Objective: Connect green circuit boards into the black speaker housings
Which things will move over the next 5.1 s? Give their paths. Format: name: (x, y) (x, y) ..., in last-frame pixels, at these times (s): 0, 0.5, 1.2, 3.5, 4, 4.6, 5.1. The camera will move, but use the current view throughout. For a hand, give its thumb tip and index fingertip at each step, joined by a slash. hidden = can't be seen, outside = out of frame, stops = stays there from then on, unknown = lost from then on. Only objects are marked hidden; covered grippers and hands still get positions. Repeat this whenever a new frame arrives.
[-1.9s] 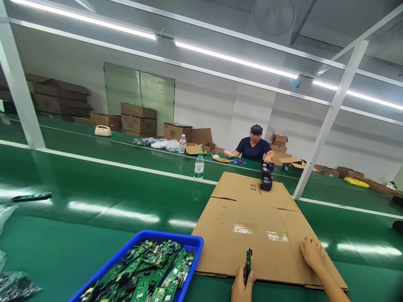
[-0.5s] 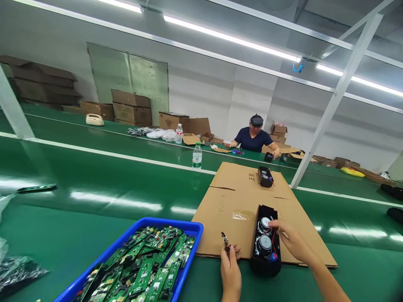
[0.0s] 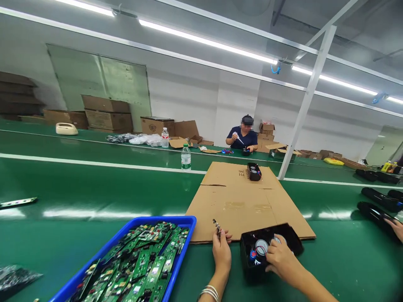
black speaker housing: (271, 247) (289, 293) outside stops
green circuit board: (217, 228) (232, 296) outside hidden hidden outside outside
left hand: (222, 227)/(224, 227) (233, 294)/(236, 283) outside unknown
right hand: (267, 265)/(267, 265) outside outside outside outside outside outside

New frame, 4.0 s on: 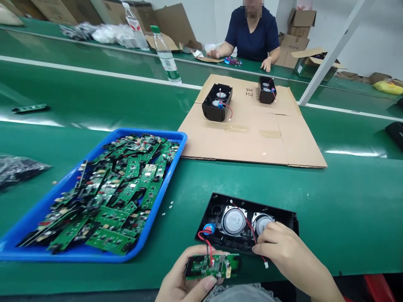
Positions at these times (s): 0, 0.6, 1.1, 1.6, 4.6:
green circuit board: hidden (222, 246) (224, 242) (227, 240) (230, 240)
right hand: (255, 245)/(252, 256) (275, 228)/(260, 235) (251, 239)/(244, 249) (246, 235)/(240, 245) (260, 235)/(257, 243)

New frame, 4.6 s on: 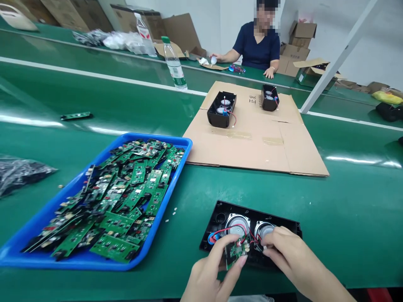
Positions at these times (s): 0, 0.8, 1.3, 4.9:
green circuit board: (236, 251) (245, 245) (246, 249) hidden
black speaker housing: (222, 109) (222, 109) (222, 109) (282, 206)
left hand: (244, 255)/(242, 239) (248, 248)/(249, 236) (244, 254)/(255, 244) (153, 199)/(159, 193)
right hand: (265, 245)/(262, 253) (263, 244)/(256, 254) (257, 245)/(248, 237) (270, 215)/(272, 219)

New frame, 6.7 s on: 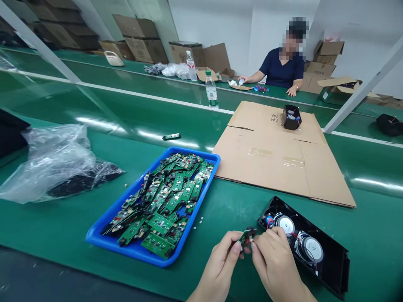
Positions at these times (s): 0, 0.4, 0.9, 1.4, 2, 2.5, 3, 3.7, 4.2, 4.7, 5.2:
green circuit board: (246, 238) (242, 238) (245, 236) (247, 237) (254, 239) (255, 253) (263, 255) (292, 239) (293, 236) (292, 244) (290, 245)
left hand: (241, 241)/(251, 247) (245, 240)/(243, 246) (246, 237)/(246, 243) (251, 236)/(246, 247) (256, 250)/(255, 243) (260, 269)/(262, 260) (268, 260)/(268, 249) (299, 247)/(299, 241) (299, 246)/(297, 243) (294, 247)/(305, 242) (292, 248)/(301, 242)
right hand: (256, 240)/(254, 259) (254, 245)/(249, 260) (258, 243)/(252, 257) (259, 242)/(254, 258) (262, 241)/(261, 261) (264, 249)/(260, 268) (308, 227)/(295, 222) (310, 249)/(299, 253) (307, 247)/(297, 250) (301, 245)/(294, 237) (299, 246)/(291, 240)

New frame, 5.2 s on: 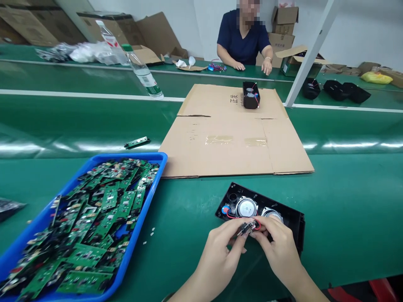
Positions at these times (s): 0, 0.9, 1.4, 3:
green circuit board: (246, 228) (249, 219) (243, 230) (247, 219)
left hand: (247, 232)/(258, 222) (250, 227)/(255, 224) (246, 233)/(254, 228) (245, 224)/(250, 231)
right hand: (256, 227)/(249, 223) (258, 224)/(262, 234) (261, 226)/(259, 228) (256, 222)/(250, 220)

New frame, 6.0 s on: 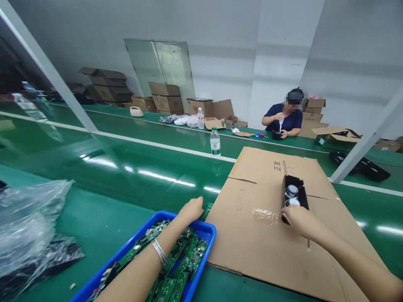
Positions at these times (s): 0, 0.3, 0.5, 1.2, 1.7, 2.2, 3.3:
black speaker housing: (294, 198) (292, 226) (292, 233) outside outside stops
green circuit board: (207, 209) (206, 201) (205, 195) outside outside outside outside
right hand: (288, 210)/(288, 212) (311, 226)/(300, 223) (302, 235)/(302, 241) outside outside outside outside

